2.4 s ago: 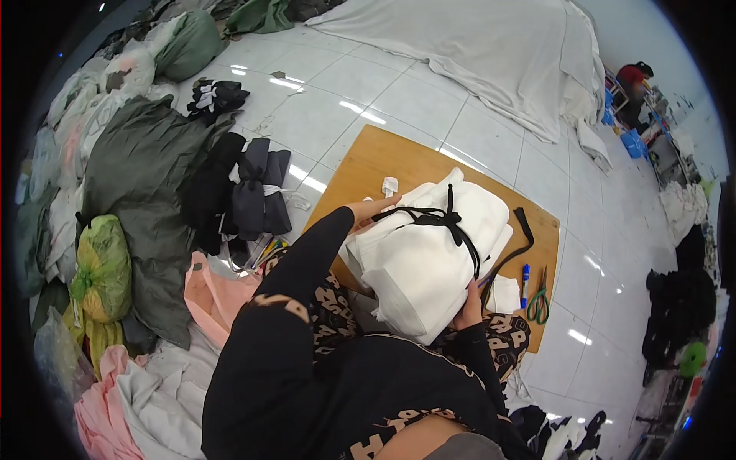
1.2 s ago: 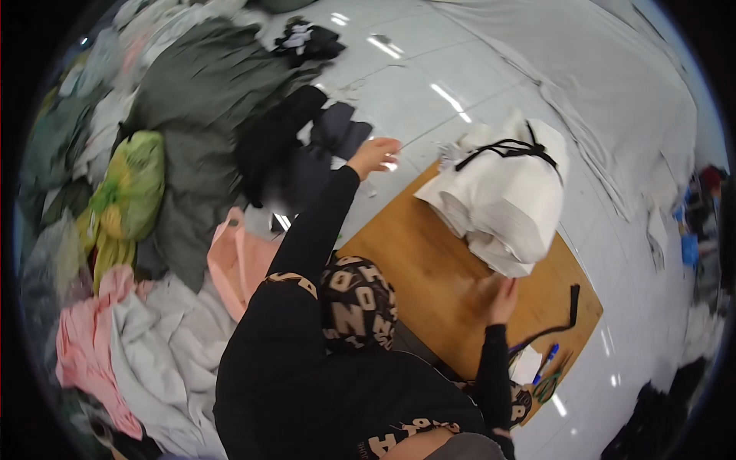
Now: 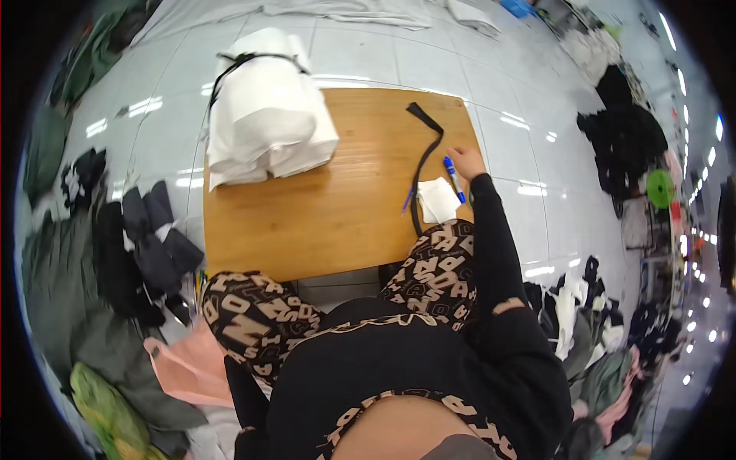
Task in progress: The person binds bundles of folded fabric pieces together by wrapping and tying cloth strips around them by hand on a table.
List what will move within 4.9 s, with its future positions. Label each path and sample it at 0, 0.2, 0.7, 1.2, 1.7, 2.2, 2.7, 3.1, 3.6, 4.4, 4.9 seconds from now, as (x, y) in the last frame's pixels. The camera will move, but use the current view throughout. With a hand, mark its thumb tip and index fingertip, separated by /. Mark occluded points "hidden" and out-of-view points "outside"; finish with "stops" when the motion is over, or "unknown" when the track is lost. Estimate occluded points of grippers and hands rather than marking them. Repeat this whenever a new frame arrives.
long black cloth strip: (419, 170) (417, 168) (395, 176) (341, 190) (348, 203) (336, 198) stops
thin blue pen: (407, 200) (407, 200) (412, 204) (380, 180) (380, 180) hidden hidden hidden hidden hidden hidden
grey fabric roll with dark tie: hidden hidden hidden hidden hidden hidden hidden (244, 334) (245, 344) (343, 191) (347, 209)
left hand: (226, 320)/(219, 316) (192, 308)/(188, 302) (371, 183)/(373, 157) (200, 214)/(202, 214) (231, 224)/(219, 200) (206, 223)/(198, 204) (249, 355)/(240, 349) (266, 352)/(252, 360) (256, 361)/(236, 356) (353, 206)/(320, 170) (308, 281)/(307, 238)
right hand: (443, 153)/(446, 155) (408, 167)/(412, 160) (406, 170)/(403, 165) (485, 185)/(477, 186) (387, 169)/(379, 157) (408, 154)/(412, 156) (459, 162)/(462, 165) (445, 183)/(447, 184) (398, 222)/(400, 216) (349, 278)/(366, 211) (367, 243)/(376, 216)

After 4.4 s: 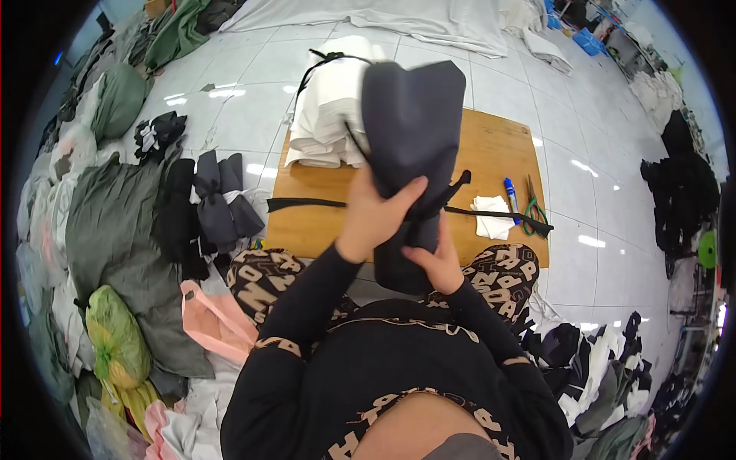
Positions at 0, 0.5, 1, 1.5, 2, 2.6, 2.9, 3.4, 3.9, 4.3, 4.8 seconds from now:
long black cloth strip: (458, 210) (458, 210) (458, 210) (458, 210) (458, 210) (458, 210) (458, 210) (458, 210) (458, 210) (458, 210) (387, 216)
grey fabric roll with dark tie: (412, 178) (412, 209) (414, 219) (414, 219) (452, 173) (493, 122) (477, 133) (466, 132) stops
grey fabric roll with dark tie: (213, 201) (213, 201) (211, 199) (212, 183) (347, 191) (458, 105) (450, 132) (442, 140) stops
black fabric roll with black tie: hidden hidden (172, 219) (172, 219) hidden hidden hidden (176, 210) (173, 210) (281, 150) (455, 199)
left hand: (418, 179)/(394, 148) (364, 249)/(371, 215) (226, 217)/(192, 226) (207, 205)/(205, 194) (311, 266)/(312, 226) (462, 135)/(447, 122) (445, 187)/(440, 162) (198, 210)/(178, 213) (156, 207)/(158, 206) (283, 255)/(251, 215) (356, 217)/(352, 210)
right hand: (402, 251)/(429, 199) (424, 242)/(438, 219) (470, 230)/(480, 213) (369, 209)/(369, 191) (401, 226)/(421, 202) (506, 130)/(509, 119) (473, 168)/(487, 140) (513, 183)/(522, 176) (452, 188)/(454, 177) (337, 201)/(342, 167) (471, 217)/(472, 206)

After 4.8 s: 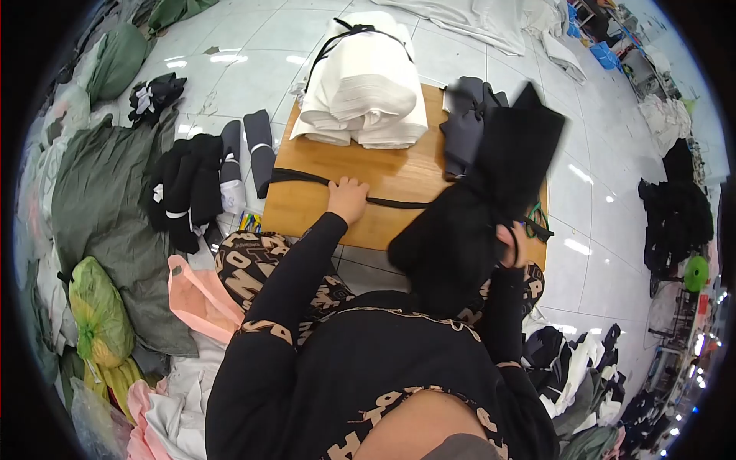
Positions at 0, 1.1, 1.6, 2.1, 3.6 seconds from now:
long black cloth strip: (397, 204) (361, 197) stops
black fabric roll with black tie: (483, 201) (405, 211) (405, 211) hidden (450, 219)
black fabric roll with white bow: (178, 201) (165, 186) (159, 172) (330, 162) (400, 214)
left hand: (364, 200)/(360, 193) (185, 201)/(154, 202) (166, 193)/(149, 203) (315, 236)/(232, 143) (406, 236)/(385, 214)
right hand: (495, 221)/(496, 209) (509, 214)/(516, 206) (476, 196)/(479, 184) (305, 233)/(305, 176) (454, 243)/(464, 216)

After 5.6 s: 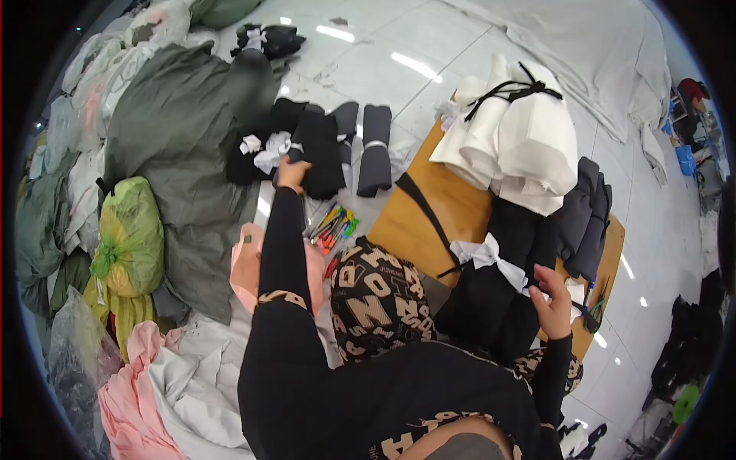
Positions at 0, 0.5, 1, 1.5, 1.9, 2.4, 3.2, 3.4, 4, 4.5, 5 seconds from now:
long black fabric roll: (320, 153) (310, 149) (469, 161) (586, 310) (543, 286) (546, 261) (544, 272) (544, 282) (558, 308) (556, 308) (545, 314)
black fabric roll with white tag: (251, 146) (251, 146) (251, 146) (251, 146) (251, 146) (251, 141) (236, 148) (203, 137) (533, 284) (522, 280) (514, 283)
left hand: (308, 164)/(292, 160) (323, 179)/(300, 181) (472, 274)/(446, 185) (542, 369)/(558, 312) (431, 292)/(447, 245) (265, 154)/(231, 147) (226, 139)/(209, 139) (175, 146)/(176, 126) (545, 303)/(526, 251) (540, 309)/(521, 251) (290, 160)/(287, 146)
right hand: (537, 291)/(542, 270) (575, 329)/(582, 315) (574, 302)/(585, 233) (604, 325)/(595, 297) (554, 295)/(583, 270) (556, 292)/(566, 276) (555, 292)/(564, 276) (557, 289)/(561, 271) (572, 309)/(570, 291) (567, 311)/(573, 289) (598, 331)/(599, 326)

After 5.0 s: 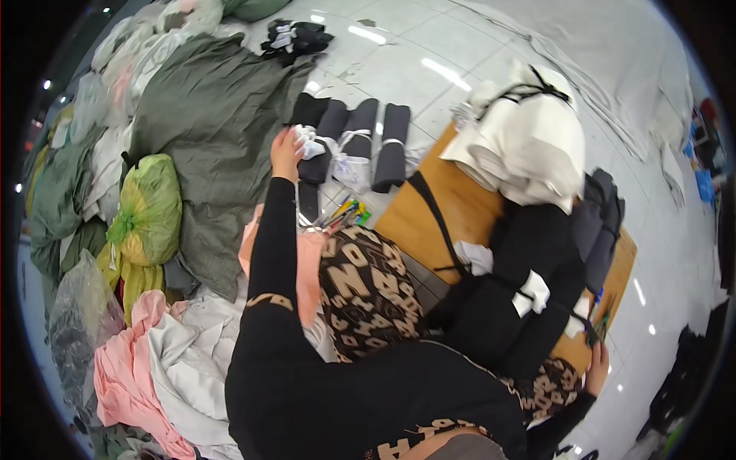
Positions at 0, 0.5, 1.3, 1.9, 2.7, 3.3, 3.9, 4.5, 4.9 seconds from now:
long black cloth strip: (443, 230) (443, 230) (443, 230) (443, 230) (443, 230) (568, 319) (592, 347) (593, 267) (594, 307)
wide black fabric roll with label: (305, 121) (302, 127) (338, 88) (627, 412) (631, 360) stops
left hand: (306, 147)/(304, 134) (274, 148)/(284, 155) (308, 185)/(313, 155) (566, 341)/(579, 310) (520, 260)/(515, 227) (463, 206)/(470, 214) (551, 280)/(548, 288) (566, 373)/(573, 364) (587, 309)/(578, 312)
right hand: (598, 346)/(600, 342) (584, 387)/(583, 390) (609, 294)/(593, 257) (624, 407)/(633, 374) (591, 337)/(589, 328) (594, 317)/(590, 314) (618, 349)/(602, 355) (586, 347)/(589, 333) (622, 328)/(637, 304)

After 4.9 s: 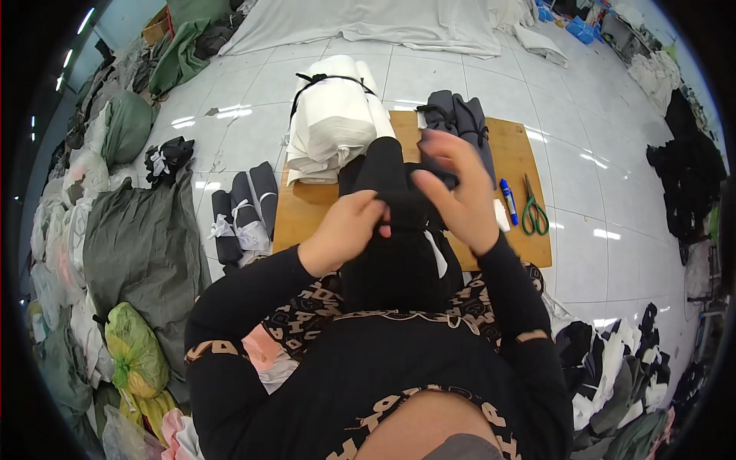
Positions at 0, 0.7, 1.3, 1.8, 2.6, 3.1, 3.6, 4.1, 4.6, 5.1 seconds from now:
long black cloth strip: (400, 201) (388, 229) (379, 235) (395, 228) (370, 245) (391, 238) (359, 235) (348, 248) (394, 225) (385, 220)
wide black fabric roll with label: (385, 219) (385, 219) (385, 219) (385, 219) (385, 219) (385, 219) (385, 219) (373, 221) (395, 220) (373, 239)
left hand: (388, 208)/(391, 216) (382, 232)/(374, 241) (373, 230)/(361, 243) (387, 228)/(376, 241) (314, 210)/(316, 221) (289, 201)/(292, 212) (307, 227)/(317, 247) (309, 223)/(308, 226) (297, 173)/(305, 192) (366, 183)/(370, 212)
right hand: (410, 195)/(412, 165) (402, 253)/(402, 245) (384, 247)/(381, 214) (408, 249)/(407, 237) (401, 239)/(406, 255) (476, 234)/(482, 224) (407, 238)/(409, 245) (378, 251)/(392, 264) (479, 211)/(481, 223) (382, 229)/(379, 225)

